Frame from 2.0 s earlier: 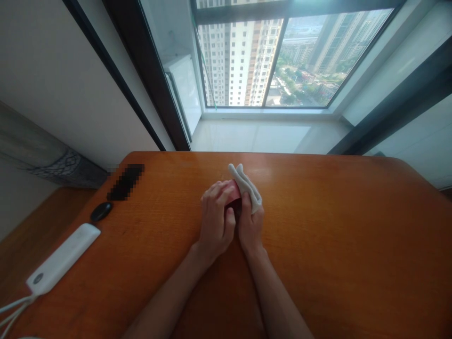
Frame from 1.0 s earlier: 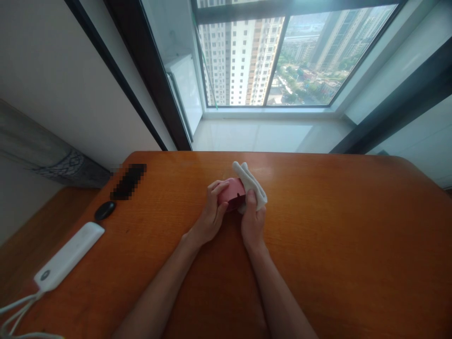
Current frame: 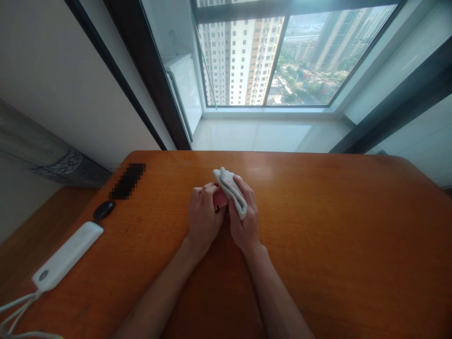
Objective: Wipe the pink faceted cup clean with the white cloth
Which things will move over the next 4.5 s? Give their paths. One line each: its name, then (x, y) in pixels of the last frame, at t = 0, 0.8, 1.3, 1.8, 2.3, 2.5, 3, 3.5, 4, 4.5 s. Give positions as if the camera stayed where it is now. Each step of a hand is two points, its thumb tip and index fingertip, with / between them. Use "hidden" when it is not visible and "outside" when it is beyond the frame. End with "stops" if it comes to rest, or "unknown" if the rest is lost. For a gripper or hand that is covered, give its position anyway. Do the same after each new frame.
pink faceted cup: (220, 197) (221, 197) (235, 199) (226, 197) (228, 195) (223, 198) (225, 195) (227, 194) (221, 197) (221, 197)
white cloth: (232, 191) (236, 186) (254, 186) (241, 187) (248, 184) (239, 190) (242, 185) (247, 185) (233, 187) (231, 186)
left hand: (224, 197)/(220, 188) (219, 198)/(219, 190) (233, 209)/(229, 189) (232, 203)/(221, 185) stops
right hand: (232, 201)/(229, 180) (237, 197)/(240, 174) (256, 191)/(250, 182) (241, 195)/(242, 176) (248, 193)/(249, 175) (240, 199)/(239, 177) (244, 195)/(249, 174) (246, 195)/(254, 174) (234, 200)/(229, 180) (230, 199)/(227, 179)

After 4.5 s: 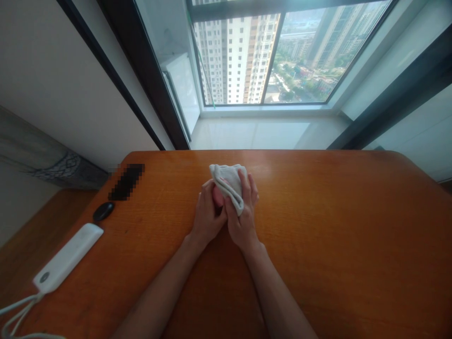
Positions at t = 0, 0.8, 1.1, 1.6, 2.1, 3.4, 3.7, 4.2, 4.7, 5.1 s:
pink faceted cup: (219, 196) (219, 197) (223, 192) (223, 190) (228, 191) (233, 193) (224, 197) (225, 195) (232, 193) (235, 191)
white cloth: (229, 185) (229, 185) (242, 181) (243, 182) (249, 182) (254, 183) (234, 187) (237, 186) (251, 182) (257, 183)
right hand: (229, 198)/(225, 178) (227, 199)/(224, 178) (242, 190)/(247, 172) (244, 186)/(245, 174) (248, 190)/(251, 171) (256, 189)/(249, 175) (228, 202)/(223, 183) (233, 198)/(231, 178) (254, 189)/(248, 177) (263, 183)/(248, 185)

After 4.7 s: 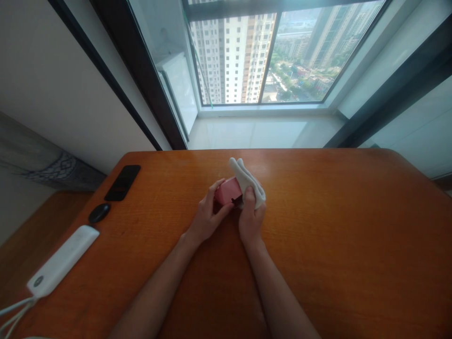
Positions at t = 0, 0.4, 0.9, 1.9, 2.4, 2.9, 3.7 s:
pink faceted cup: (229, 192) (232, 190) (233, 191) (223, 225) hidden hidden (197, 201)
white cloth: (248, 181) (254, 182) (255, 181) (236, 224) (224, 233) (225, 232) (223, 222)
left hand: (231, 204)/(223, 181) (231, 204)/(223, 181) (234, 206)/(224, 181) (233, 234)/(224, 214) (232, 237)/(224, 227) (231, 237)/(222, 228) (186, 201)/(200, 197)
right hand: (250, 188)/(245, 176) (260, 182)/(245, 185) (259, 184)/(245, 182) (238, 243)/(229, 218) (230, 259)/(215, 240) (230, 261)/(214, 243) (225, 245)/(218, 214)

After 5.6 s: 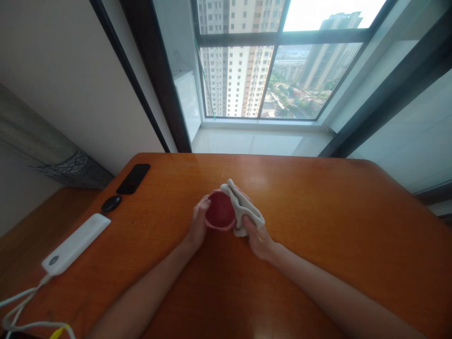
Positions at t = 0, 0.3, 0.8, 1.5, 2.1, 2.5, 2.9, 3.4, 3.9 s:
pink faceted cup: (220, 210) (227, 221) (218, 208) (220, 216) (214, 205) (222, 209) (230, 213) (227, 215) (224, 212)
white cloth: (243, 207) (247, 214) (243, 211) (243, 217) (241, 218) (239, 219) (251, 213) (248, 218) (246, 217)
right hand: (242, 220)/(234, 194) (246, 218)/(235, 195) (245, 219)/(234, 195) (248, 217)/(232, 195) (247, 217)/(232, 196) (246, 214)/(231, 195) (256, 202)/(242, 188) (251, 207)/(237, 190) (252, 205)/(236, 194)

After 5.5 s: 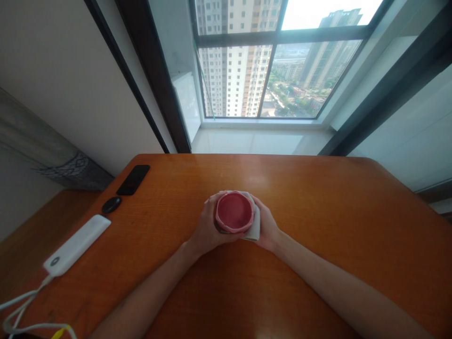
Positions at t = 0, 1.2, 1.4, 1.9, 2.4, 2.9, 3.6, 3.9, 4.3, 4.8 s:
pink faceted cup: (234, 212) (220, 201) (226, 205) (238, 218) (239, 220) (241, 217) (238, 214) (236, 213) (231, 210) (225, 207)
white cloth: (253, 219) (250, 205) (263, 199) (242, 194) stops
left hand: (241, 235)/(225, 194) (232, 212)/(209, 190) (237, 219)/(216, 192) (244, 240)/(233, 200) (238, 240)/(234, 201) (244, 235)/(233, 202) (241, 230)/(243, 229) (242, 229)/(242, 225) (239, 222)/(238, 223) (236, 220)/(235, 222)
right hand: (245, 193)/(233, 196) (262, 192)/(249, 191) (277, 193)/(260, 191) (251, 188)/(237, 187) (246, 195)/(232, 189) (250, 191)/(235, 184) (249, 193)/(235, 184) (248, 193)/(234, 183) (247, 195)/(233, 183) (246, 196)/(231, 183)

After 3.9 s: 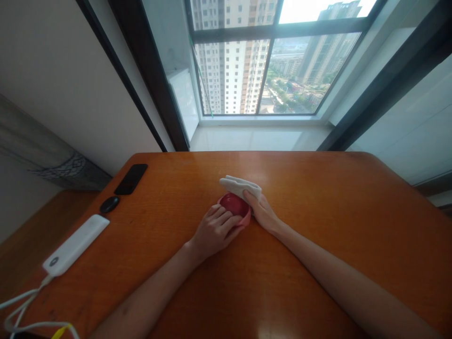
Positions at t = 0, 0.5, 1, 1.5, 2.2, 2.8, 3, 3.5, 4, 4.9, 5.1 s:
pink faceted cup: (234, 210) (229, 206) (223, 204) (224, 203) (218, 201) (219, 201) (218, 201) (216, 201) (218, 202) (221, 202) (225, 203)
left hand: (240, 226)/(241, 222) (237, 218)/(236, 219) (234, 217)/(233, 219) (230, 218)/(235, 215) (230, 216)/(228, 214) (224, 214)/(226, 210) (221, 212)/(225, 212) (220, 215)/(225, 214) (208, 204)/(214, 198) (222, 211)/(213, 183) (227, 220)/(219, 186)

